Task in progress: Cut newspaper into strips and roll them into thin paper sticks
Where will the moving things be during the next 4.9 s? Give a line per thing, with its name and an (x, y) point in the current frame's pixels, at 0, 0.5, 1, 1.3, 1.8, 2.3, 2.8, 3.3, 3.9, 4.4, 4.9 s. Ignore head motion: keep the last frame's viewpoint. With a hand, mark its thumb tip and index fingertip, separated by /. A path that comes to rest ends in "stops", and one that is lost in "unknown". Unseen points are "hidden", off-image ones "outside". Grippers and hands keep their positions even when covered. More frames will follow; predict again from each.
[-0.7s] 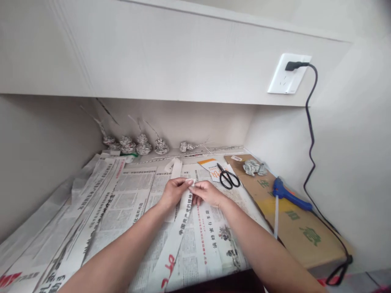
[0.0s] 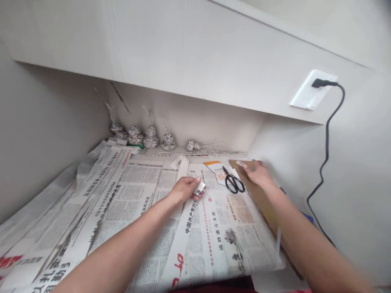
long newspaper strip with red characters: (184, 231) (187, 239) (188, 244) (185, 242) (186, 239) (183, 240) (186, 242) (182, 239) (178, 227) (176, 227) (175, 223)
crumpled grey cloth: (258, 164) (238, 173) (203, 190) (208, 193) (215, 194) (215, 193) (215, 202) (215, 195) (261, 165) (253, 168) (245, 171)
small woven newspaper gourd: (194, 146) (194, 146) (194, 146) (194, 146) (194, 146) (194, 146) (194, 146) (194, 146) (194, 146) (194, 146) (184, 144)
left hand: (205, 176)/(204, 188) (214, 191)/(214, 191) (212, 188)/(205, 209) (216, 196)/(213, 198) (210, 192)/(210, 198) (207, 193)/(205, 201) (214, 199)/(208, 209) (214, 196)/(208, 200) (196, 179)/(196, 177) (184, 198)/(196, 191) (182, 201)/(198, 194)
right hand: (241, 167)/(245, 166) (240, 164)/(238, 170) (214, 194)/(203, 187) (219, 198)/(218, 202) (216, 196)/(210, 180) (212, 193)/(207, 186) (218, 186)/(209, 183) (212, 181)/(208, 182) (255, 154)/(259, 165) (208, 147)/(208, 149) (186, 136)/(187, 134)

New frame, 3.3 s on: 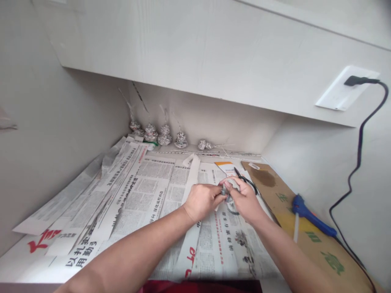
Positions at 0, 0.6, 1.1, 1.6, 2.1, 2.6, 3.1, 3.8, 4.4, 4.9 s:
long newspaper strip with red characters: (194, 234) (191, 222) (188, 222) (187, 218) (188, 220) (187, 222) (188, 222) (188, 221) stops
crumpled grey cloth: (229, 195) (279, 169) (269, 171) (260, 174) (260, 174) (260, 174) (267, 179) (246, 174) (248, 169) hidden
small woven newspaper gourd: (204, 145) (204, 145) (204, 145) (196, 143) stops
left hand: (227, 196)/(220, 199) (210, 178)/(209, 176) (196, 195)/(208, 189) (194, 198)/(210, 192) (194, 198)/(210, 192) (193, 197)/(209, 192) (193, 195)/(208, 192) stops
right hand: (225, 181)/(221, 182) (271, 157)/(275, 169) (220, 147)/(220, 149) (199, 135)/(200, 133) (192, 138)/(194, 132) (192, 141)/(194, 134) (251, 173)/(255, 168) (238, 165)/(240, 164) (238, 158)/(241, 158) (272, 171)/(268, 168)

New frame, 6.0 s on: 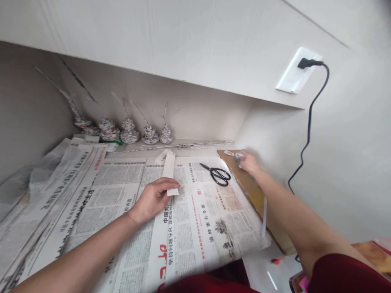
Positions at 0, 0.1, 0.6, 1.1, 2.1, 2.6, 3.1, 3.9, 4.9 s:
long newspaper strip with red characters: (161, 223) (162, 223) (162, 223) (161, 233) (161, 232) (160, 232) (160, 231) (160, 229) (160, 239)
crumpled grey cloth: (239, 159) (242, 157) (245, 152) (241, 156) (232, 164) (235, 158) (263, 152) (238, 161) (236, 162)
white and orange packet: hidden hidden hidden hidden hidden hidden (241, 159) (232, 159) (234, 162)
left hand: (170, 192)/(181, 187) (170, 191)/(181, 187) (170, 191)/(181, 186) (177, 184)/(180, 179) (177, 185)/(177, 184) (177, 185)/(177, 183) (177, 185)/(177, 183) (177, 185)/(177, 183) (178, 185)/(182, 186)
right hand: (238, 157)/(237, 155) (241, 154)/(240, 153) (243, 142)/(243, 149) unknown

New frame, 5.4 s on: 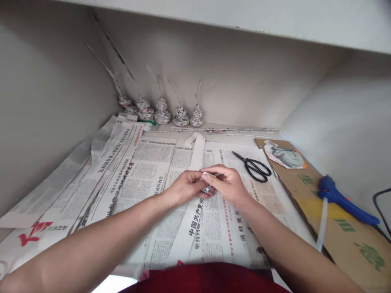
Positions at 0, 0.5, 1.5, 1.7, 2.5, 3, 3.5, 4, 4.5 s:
left hand: (214, 180)/(217, 185) (211, 175)/(216, 181) (212, 174)/(212, 181) (211, 174)/(212, 182) (212, 176)/(211, 182) (210, 172)/(213, 179) (211, 175)/(211, 181) stops
right hand: (205, 175)/(203, 172) (214, 167)/(205, 169) (209, 174)/(203, 175) (210, 175)/(203, 176) (209, 175)/(204, 173) (211, 175)/(204, 171) (208, 176)/(204, 175) (212, 173)/(207, 175) (211, 172)/(208, 174)

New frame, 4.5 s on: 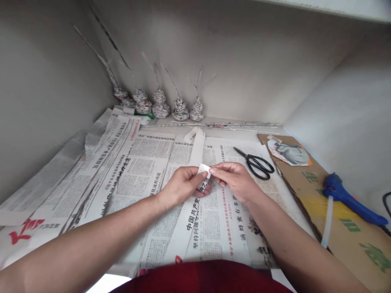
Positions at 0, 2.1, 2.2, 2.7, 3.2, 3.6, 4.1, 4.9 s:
right hand: (210, 169)/(208, 171) (300, 154)/(299, 154) (301, 158)/(296, 155) (286, 147)/(300, 145) (214, 170)/(206, 167) (211, 172)/(205, 174) (211, 169)/(211, 177) (210, 174)/(206, 172)

